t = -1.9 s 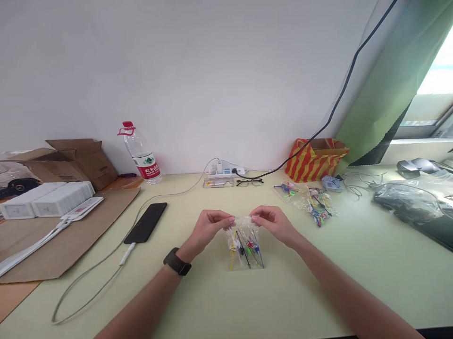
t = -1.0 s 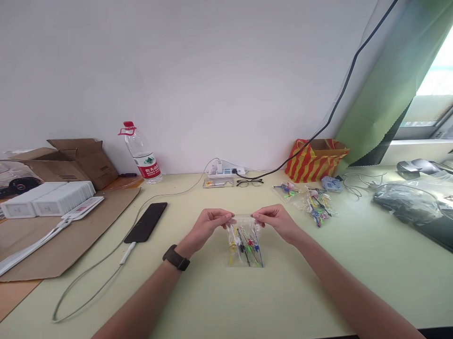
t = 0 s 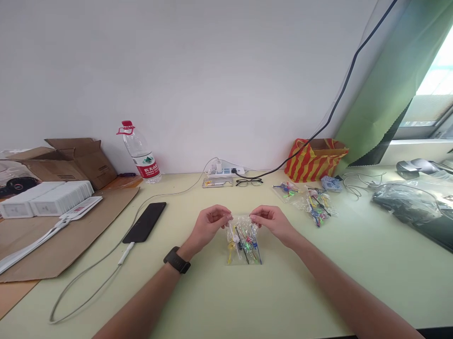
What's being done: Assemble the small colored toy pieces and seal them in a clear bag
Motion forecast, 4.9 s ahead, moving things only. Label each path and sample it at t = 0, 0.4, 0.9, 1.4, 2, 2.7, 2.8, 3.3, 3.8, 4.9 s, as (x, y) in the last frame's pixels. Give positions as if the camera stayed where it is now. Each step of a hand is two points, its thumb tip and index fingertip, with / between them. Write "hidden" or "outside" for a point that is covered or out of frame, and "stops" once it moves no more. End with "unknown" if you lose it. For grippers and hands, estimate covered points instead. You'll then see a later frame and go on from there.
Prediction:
left hand: (233, 218)/(232, 214) (234, 220)/(233, 214) (230, 218)/(233, 215) (232, 218)/(232, 219) (239, 223)/(239, 225) (237, 223)/(238, 223) (236, 222)/(237, 223) (232, 220)/(234, 218) (237, 225)/(236, 219) (229, 219)/(232, 219)
right hand: (250, 217)/(251, 220) (251, 218)/(248, 214) (256, 219)/(250, 218) (251, 217)/(246, 213) (245, 224)/(245, 229) (248, 223)/(248, 223) (249, 223)/(247, 221) (253, 220)/(247, 219) (252, 223)/(248, 224) (254, 218)/(248, 216)

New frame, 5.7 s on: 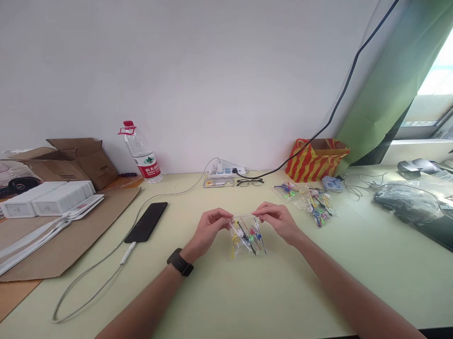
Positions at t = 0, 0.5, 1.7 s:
clear bag of colored toy pieces: (247, 235) (245, 239) (246, 253)
left hand: (231, 219)/(233, 219) (237, 224)/(237, 217) (239, 231)/(231, 238)
right hand: (259, 216)/(253, 216) (256, 218)/(250, 218) (251, 235)/(258, 236)

